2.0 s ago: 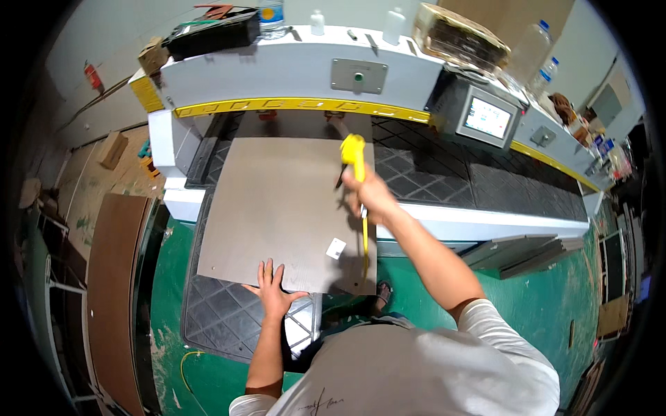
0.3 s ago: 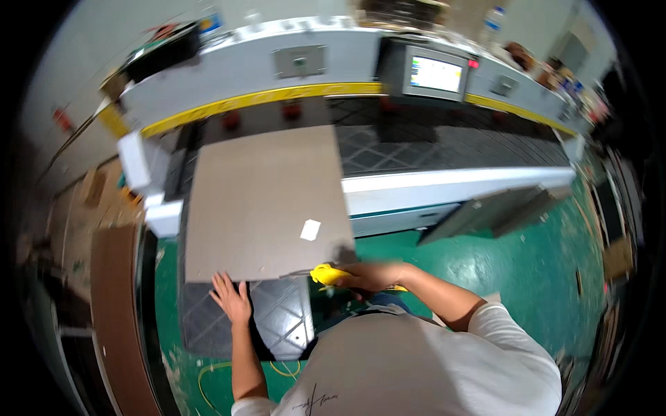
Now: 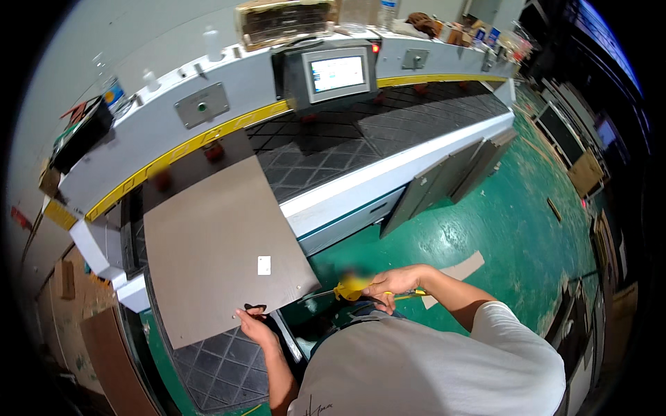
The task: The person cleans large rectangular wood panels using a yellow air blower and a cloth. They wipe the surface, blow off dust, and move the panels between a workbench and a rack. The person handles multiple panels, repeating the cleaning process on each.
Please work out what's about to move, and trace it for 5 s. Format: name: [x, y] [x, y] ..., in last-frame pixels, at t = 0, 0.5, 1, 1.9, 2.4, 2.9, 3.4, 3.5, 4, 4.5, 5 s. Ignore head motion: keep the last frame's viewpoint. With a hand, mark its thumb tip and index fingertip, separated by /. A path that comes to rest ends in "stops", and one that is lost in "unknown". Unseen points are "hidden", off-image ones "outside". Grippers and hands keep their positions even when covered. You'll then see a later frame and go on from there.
yellow air blow gun with hose: [352, 290] [460, 183] [359, 274] [353, 302] [366, 260] [366, 256] [360, 262] [361, 262] [358, 265] [355, 267] [349, 284]
left hand: [235, 311]/[259, 310] [286, 319]/[278, 280] outside/[526, 357] [240, 291]/[224, 287] stops
right hand: [364, 293]/[371, 304] [455, 188]/[455, 197] [376, 292]/[370, 290] [374, 303]/[368, 314] [379, 270]/[368, 276] [379, 267]/[370, 277] [374, 270]/[362, 279] [375, 270]/[361, 277] [372, 273]/[361, 282] [370, 274]/[361, 287] [369, 288]/[366, 302]

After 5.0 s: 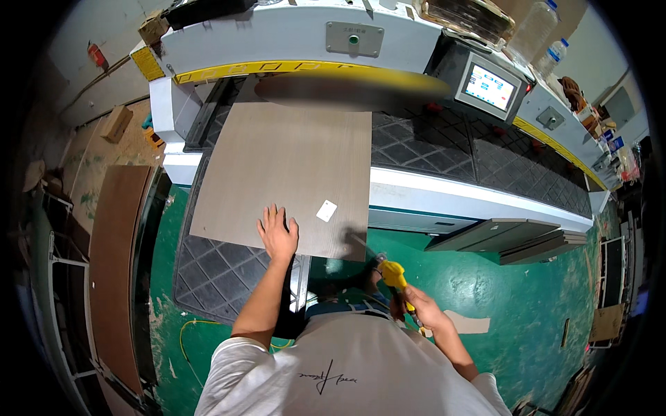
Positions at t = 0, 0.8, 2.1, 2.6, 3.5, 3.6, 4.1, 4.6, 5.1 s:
large gray-brown wood panel with white label: [289, 170] [289, 170] [266, 210] [256, 269] [273, 267] [284, 257] [350, 219] [346, 203] [320, 194]
yellow air blow gun with hose: [392, 275] [336, 282] [410, 238] [393, 244] [395, 211] [405, 220] [466, 268] [417, 278] [363, 264]
left hand: [291, 220]/[280, 208] [239, 233]/[227, 224] [253, 328]/[261, 322] [221, 389]/[232, 391] [180, 323]/[180, 329] [186, 313]/[184, 318] [305, 272]/[299, 260] [315, 280]/[303, 260] [280, 263]/[265, 243]
right hand: [407, 289]/[395, 300] [353, 292]/[344, 296] [419, 252]/[409, 253] [399, 256]/[393, 261] [390, 233]/[386, 223] [402, 242]/[398, 234] [452, 286]/[449, 273] [400, 299]/[400, 290] [369, 277]/[368, 269]

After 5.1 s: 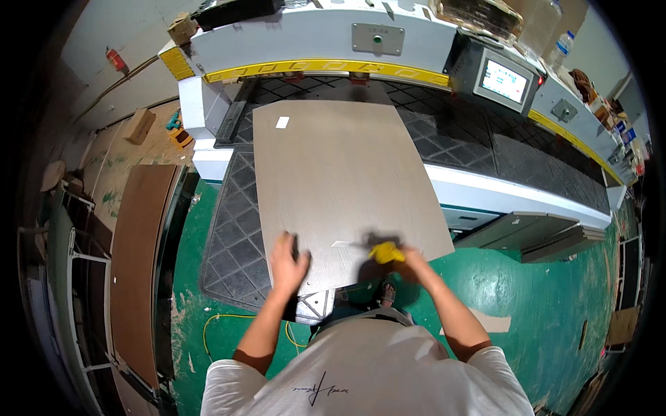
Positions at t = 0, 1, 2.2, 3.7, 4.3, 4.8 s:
large gray-brown wood panel with white label: [343, 187] [303, 162] [300, 161] hidden [309, 166] [354, 165]
yellow air blow gun with hose: [386, 253] [386, 232] [379, 64] [418, 276] [421, 314] [412, 301]
left hand: [306, 253]/[292, 235] [322, 250]/[298, 223] [321, 249]/[300, 219] unknown
right hand: [392, 265]/[391, 258] [382, 244]/[388, 250] [367, 85]/[371, 79] [415, 295]/[418, 296] [419, 323]/[419, 322] [413, 310]/[414, 311]

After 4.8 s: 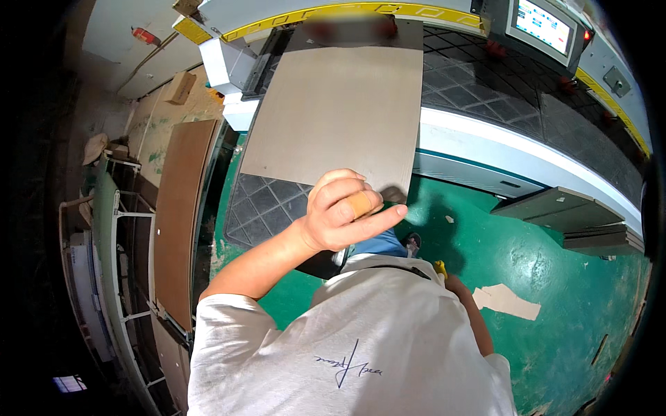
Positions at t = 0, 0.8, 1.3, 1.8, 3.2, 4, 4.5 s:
yellow air blow gun with hose: [440, 268] [452, 238] [420, 236] [443, 274] [433, 244] [442, 249] [492, 232]
left hand: [381, 205]/[401, 211] [319, 167]/[307, 155] stops
right hand: [439, 279]/[441, 280] [453, 257]/[448, 256] [436, 241]/[419, 247] [445, 275]/[435, 287] [446, 252]/[429, 263] [454, 257]/[444, 261] [491, 246]/[478, 251]

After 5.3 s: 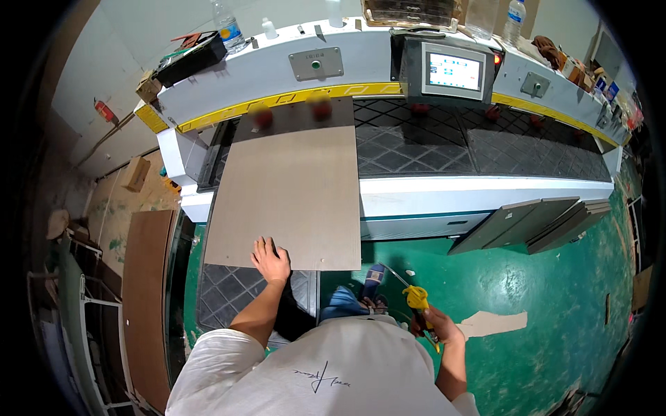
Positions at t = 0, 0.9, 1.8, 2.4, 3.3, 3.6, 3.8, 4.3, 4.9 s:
large gray-brown wood panel with white label: [287, 190] [290, 187] [288, 189] [271, 262] [240, 287] [248, 285] [253, 277] [301, 306] [473, 310]
yellow air blow gun with hose: [417, 298] [448, 277] [409, 311] [395, 230] [271, 193] [335, 208] [338, 224] [406, 284] [486, 350]
left hand: [279, 249]/[269, 239] [308, 259]/[303, 248] [311, 261]/[324, 262] [235, 368]/[244, 366] [200, 375]/[205, 374] [183, 335]/[192, 335] [179, 320]/[187, 321] [190, 317]/[189, 308] [401, 405]/[389, 356]
right hand: [427, 309]/[415, 312] [452, 290]/[438, 301] [418, 323]/[410, 324] [396, 242]/[398, 243] [273, 206]/[278, 207] [329, 225]/[336, 220] [335, 234]/[345, 234] [401, 292]/[404, 292] [484, 351]/[475, 347]

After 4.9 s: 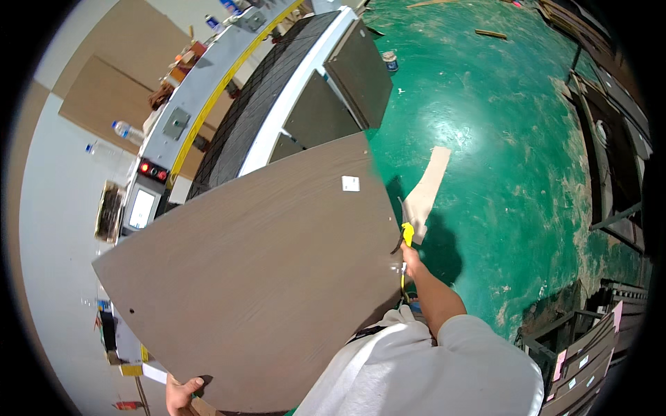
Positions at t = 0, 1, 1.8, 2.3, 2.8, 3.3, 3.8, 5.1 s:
large gray-brown wood panel with white label: [260, 281] [373, 105] [376, 92] [380, 61] [375, 53] [372, 54] [368, 44] hidden
yellow air blow gun with hose: [407, 234] [434, 115] [416, 77] [425, 55] [452, 62] [455, 63] [447, 51] [394, 159]
left hand: [200, 377]/[192, 359] [351, 111]/[339, 113] [361, 108]/[352, 110] [370, 66]/[362, 69] [367, 53]/[361, 54] [365, 52]/[359, 55] [351, 48]/[348, 52] [458, 254]/[457, 251]
right hand: [402, 240]/[400, 245] [432, 121]/[427, 121] [415, 79]/[420, 81] [423, 58]/[424, 58] [445, 63]/[448, 66] [447, 65]/[452, 68] [446, 55]/[447, 55] [404, 151]/[406, 148]

